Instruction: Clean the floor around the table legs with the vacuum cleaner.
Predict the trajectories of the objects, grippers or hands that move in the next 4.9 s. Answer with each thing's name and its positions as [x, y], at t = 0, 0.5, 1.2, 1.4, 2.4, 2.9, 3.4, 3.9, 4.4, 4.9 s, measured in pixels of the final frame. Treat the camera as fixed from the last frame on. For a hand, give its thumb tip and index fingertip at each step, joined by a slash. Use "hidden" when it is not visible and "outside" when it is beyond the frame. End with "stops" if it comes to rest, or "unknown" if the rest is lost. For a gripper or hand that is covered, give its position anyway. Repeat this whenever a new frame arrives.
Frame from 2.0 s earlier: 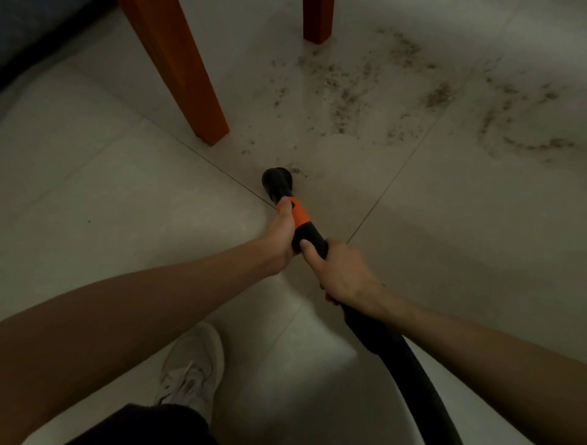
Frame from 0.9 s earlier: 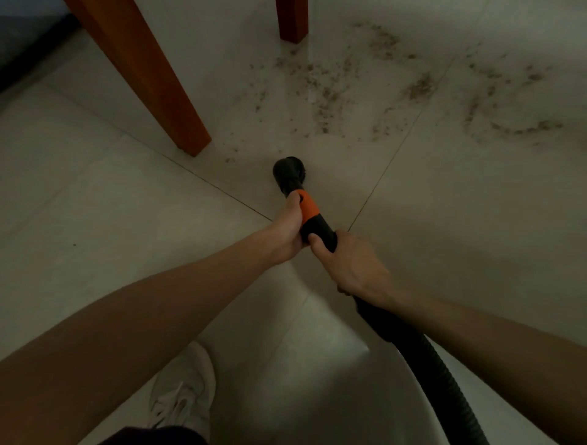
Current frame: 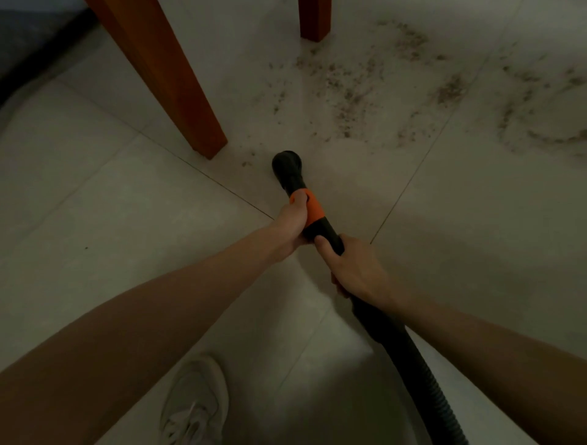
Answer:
black and orange vacuum hose handle with brush nozzle: [330, 240] [286, 233] [268, 190] [265, 191] [306, 211] [297, 196] [282, 180] [264, 183] [275, 162] [277, 164]
left hand: [303, 194]/[308, 209] [258, 194]/[268, 205] [247, 154]/[256, 166] [245, 151]/[254, 166] [273, 152]/[281, 166] [261, 139]/[276, 162] [255, 127]/[264, 152] [235, 127]/[238, 152] [253, 108]/[256, 137] [255, 110]/[255, 139]
right hand: [314, 235]/[323, 256] [270, 232]/[286, 241] [250, 186]/[267, 202] [247, 187]/[263, 202] [304, 231]/[323, 241] [299, 210]/[321, 210] [272, 187]/[299, 196] [253, 194]/[280, 196] [269, 173]/[292, 179] [270, 177]/[291, 180]

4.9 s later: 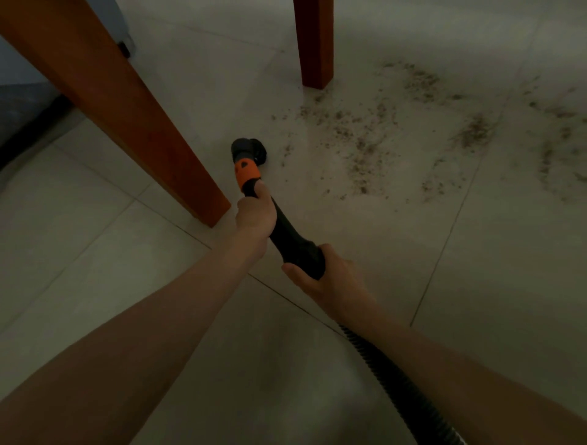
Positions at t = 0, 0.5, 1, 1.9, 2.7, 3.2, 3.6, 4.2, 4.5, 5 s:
black and orange vacuum hose handle with brush nozzle: [289, 240] [317, 250] [318, 231] [330, 276] [343, 221] [324, 278] [356, 282] [359, 230] [358, 218] [345, 235]
left hand: [261, 181]/[262, 207] [288, 187]/[281, 211] [293, 171]/[302, 196] [304, 217]/[314, 241] [320, 163]/[329, 193] [300, 205]/[309, 231] [332, 212]/[334, 237] [344, 166]/[341, 192] [342, 155]/[339, 180] [321, 175]/[320, 198]
right hand: [283, 264]/[308, 261] [313, 273]/[334, 272] [314, 252]/[334, 252] [320, 285]/[332, 295] [335, 222]/[346, 242] [316, 287]/[336, 305] [342, 278]/[356, 312] [344, 222]/[353, 251] [343, 209]/[352, 236] [328, 229]/[346, 264]

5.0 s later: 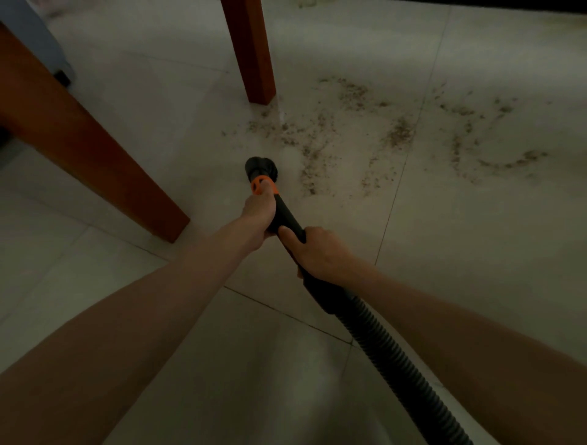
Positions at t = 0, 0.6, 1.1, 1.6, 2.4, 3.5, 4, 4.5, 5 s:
black and orange vacuum hose handle with brush nozzle: [294, 231] [317, 267] [336, 253] [329, 221] [330, 237] [364, 268] [348, 219] [346, 222] [360, 241]
left hand: [267, 180]/[271, 202] [289, 211]/[294, 230] [308, 199]/[315, 221] [307, 167]/[310, 191] [303, 182]/[308, 208] [339, 206]/[328, 231] [330, 163]/[318, 188] [331, 164]/[321, 188] [343, 180]/[341, 208]
right hand: [277, 226]/[296, 255] [300, 265]/[319, 299] [320, 250]/[340, 282] [316, 215]/[327, 242] [316, 232]/[333, 258] [353, 264]/[364, 290] [336, 213]/[344, 238] [335, 212]/[340, 238] [348, 231]/[356, 262]

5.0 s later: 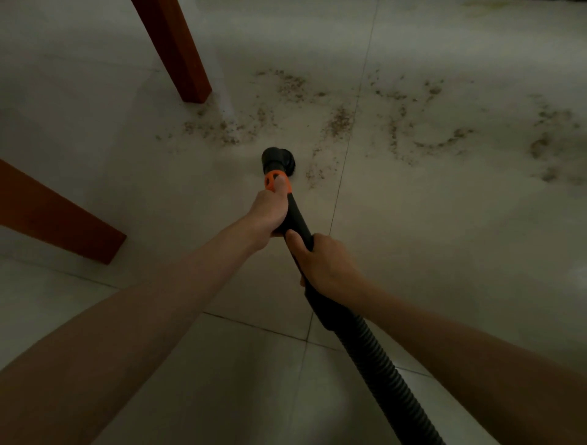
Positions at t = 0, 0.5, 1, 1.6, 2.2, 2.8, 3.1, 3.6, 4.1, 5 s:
black and orange vacuum hose handle with brush nozzle: [303, 237] [327, 251] [335, 243] [334, 228] [346, 239] [326, 214] [330, 208] [373, 213] [428, 224] [434, 231]
left hand: [279, 177]/[284, 205] [302, 190]/[309, 216] [310, 181]/[313, 206] [306, 171]/[313, 197] [327, 177]/[331, 206] [307, 157]/[312, 184] [311, 151]/[316, 179] [360, 151]/[359, 180] [419, 161]/[407, 189] [427, 164]/[408, 190]
right hand: [285, 229]/[299, 259] [312, 244]/[327, 282] [317, 237]/[335, 272] [318, 220]/[338, 254] [334, 231]/[349, 264] [315, 207]/[328, 237] [319, 198]/[330, 226] [364, 201]/[367, 231] [423, 212]/[423, 244] [430, 217]/[430, 253]

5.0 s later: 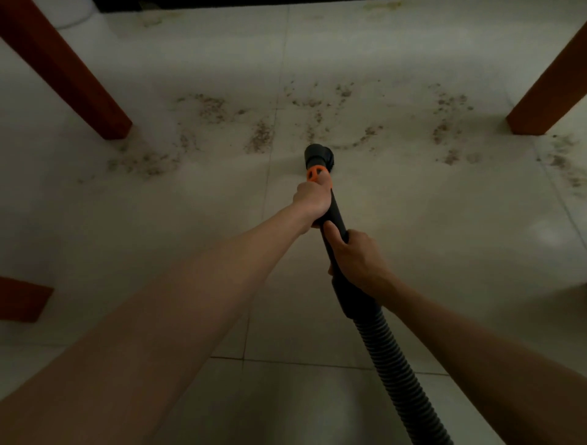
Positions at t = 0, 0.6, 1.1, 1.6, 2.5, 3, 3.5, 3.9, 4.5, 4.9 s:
black and orange vacuum hose handle with brush nozzle: [338, 231] [237, 216] [252, 213] [209, 218] [183, 219] [192, 220] [192, 221] [172, 220] [151, 207] [144, 222]
left hand: [322, 170]/[317, 195] [223, 168]/[238, 190] [239, 158]/[250, 180] [202, 171]/[216, 191] [175, 166]/[187, 183] [185, 170]/[192, 189] [189, 172]/[194, 191] [167, 172]/[174, 192] [141, 162]/[160, 182] [137, 179]/[149, 198]
right hand: [325, 221]/[330, 254] [229, 207]/[226, 239] [239, 219]/[243, 235] [196, 227]/[187, 250] [141, 282]/[180, 272] [169, 230]/[178, 243] [165, 224]/[165, 251] [141, 224]/[145, 252] [123, 211]/[139, 235] [121, 229]/[131, 252]

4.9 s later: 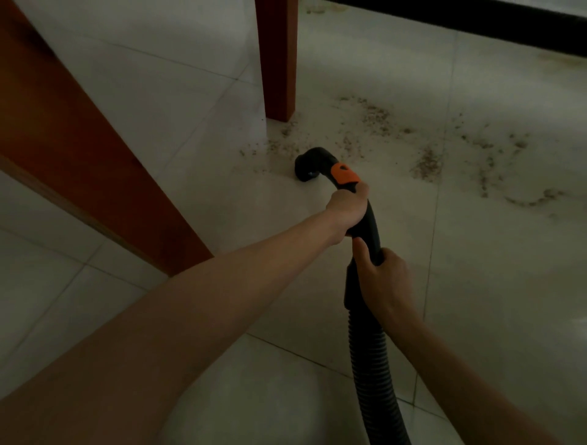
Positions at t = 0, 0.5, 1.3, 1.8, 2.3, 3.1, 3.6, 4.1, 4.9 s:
black and orange vacuum hose handle with brush nozzle: [366, 233] [347, 206] [333, 222] [310, 218] [285, 227] [261, 204] [273, 198] [279, 206] [246, 186]
left hand: [361, 185]/[359, 205] [347, 159]/[343, 179] [320, 171]/[320, 194] [299, 169]/[302, 191] [261, 168]/[256, 188] [238, 152]/[244, 174] [258, 143]/[260, 168] [262, 151]/[261, 175] [218, 128]/[214, 150]
right hand: [356, 237]/[358, 264] [337, 206]/[331, 233] [323, 225]/[329, 250] [297, 221]/[303, 245] [273, 240]/[289, 250] [254, 204]/[272, 219] [268, 199]/[284, 214] [274, 206]/[287, 221] [246, 190]/[248, 199]

